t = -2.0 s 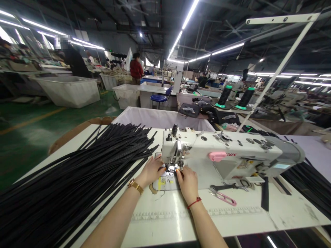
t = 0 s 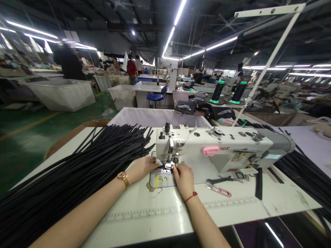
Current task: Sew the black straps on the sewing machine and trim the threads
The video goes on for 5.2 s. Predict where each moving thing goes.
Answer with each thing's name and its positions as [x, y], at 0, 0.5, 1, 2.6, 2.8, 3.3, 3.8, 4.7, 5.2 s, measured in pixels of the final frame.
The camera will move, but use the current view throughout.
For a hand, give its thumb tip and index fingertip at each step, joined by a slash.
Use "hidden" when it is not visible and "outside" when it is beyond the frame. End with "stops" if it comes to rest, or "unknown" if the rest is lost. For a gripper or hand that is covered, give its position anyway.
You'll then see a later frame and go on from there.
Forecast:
black strap: [163, 166] [163, 166] [163, 167] [168, 233] [168, 233] [157, 184] [149, 192] [157, 188] [160, 187]
pink thread snips: [219, 190] [219, 190] [219, 190] [219, 190] [215, 189] [178, 174] [171, 176] [167, 170] [168, 174]
left hand: [159, 167]/[160, 167] [157, 168]/[159, 168] [157, 176]/[158, 173] outside [157, 179]/[157, 179] [163, 177]/[159, 167] [162, 177]/[156, 163] [160, 176]/[157, 164] [159, 170]/[163, 168]
right hand: [175, 167]/[175, 171] [175, 167]/[175, 172] [174, 167]/[174, 172] [186, 203]/[185, 204] [217, 195]/[215, 188] [183, 181]/[180, 172] [168, 176]/[166, 174] [168, 174]/[167, 172] [166, 177]/[165, 174]

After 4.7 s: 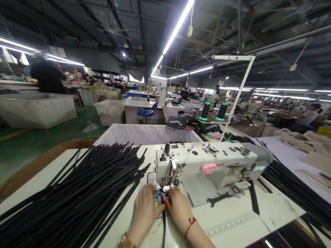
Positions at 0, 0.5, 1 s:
pink thread snips: [165, 194] [168, 199] [178, 197]
left hand: [158, 203]/[154, 188] [157, 195]/[161, 192] [149, 186]/[153, 187]
right hand: [168, 199]/[167, 196] [167, 204]/[165, 200] [179, 200]/[175, 194]

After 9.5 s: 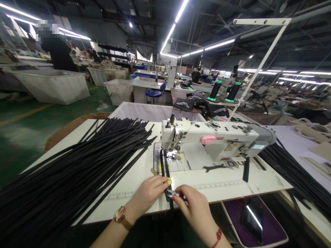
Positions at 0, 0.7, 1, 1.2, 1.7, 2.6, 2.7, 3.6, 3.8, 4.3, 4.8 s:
pink thread snips: [175, 195] [176, 196] [174, 192] [172, 195] [168, 200] [161, 196] [163, 195] [166, 197] [165, 198] [177, 191] [174, 182]
left hand: [165, 189]/[172, 185] [164, 189]/[170, 186] [158, 194]/[163, 186] [154, 193]/[156, 190] [158, 196]/[157, 201] [155, 197]/[154, 204] [154, 197]/[154, 203] [156, 195]/[158, 198] [157, 194]/[158, 197] [156, 189]/[160, 181] [160, 177]/[162, 174]
right hand: [175, 196]/[176, 196] [172, 196]/[172, 193] [164, 194]/[165, 188] [164, 197]/[164, 191] [164, 199]/[161, 197] [165, 197]/[163, 199] [166, 197]/[164, 198] [170, 200]/[169, 200] [168, 200]/[167, 199] [176, 193]/[174, 192] [174, 184]/[172, 180]

